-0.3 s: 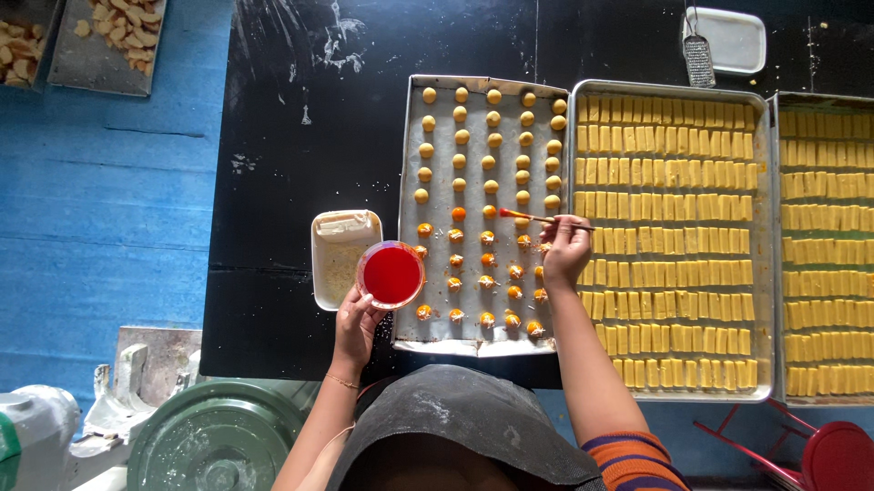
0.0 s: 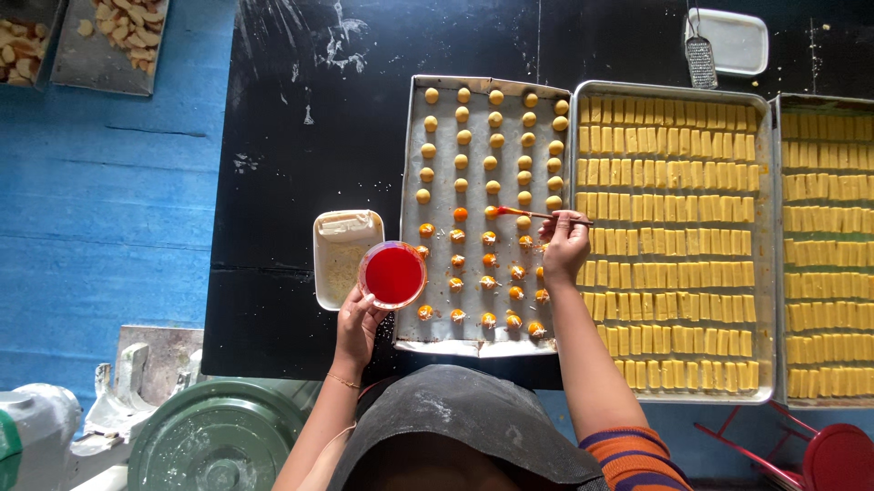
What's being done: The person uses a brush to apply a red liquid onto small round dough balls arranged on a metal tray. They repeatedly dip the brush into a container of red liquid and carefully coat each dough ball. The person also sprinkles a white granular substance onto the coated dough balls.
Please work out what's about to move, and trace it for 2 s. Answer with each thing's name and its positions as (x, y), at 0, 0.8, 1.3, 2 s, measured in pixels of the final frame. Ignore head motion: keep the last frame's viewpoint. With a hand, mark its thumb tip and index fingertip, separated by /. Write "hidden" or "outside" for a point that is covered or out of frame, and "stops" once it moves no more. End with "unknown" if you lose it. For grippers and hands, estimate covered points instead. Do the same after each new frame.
small thin brush: (542, 215) (498, 231) (512, 238) (521, 238)
right hand: (567, 212)/(556, 215) (503, 240)/(497, 237) (520, 251)/(513, 245) (539, 251)/(530, 246)

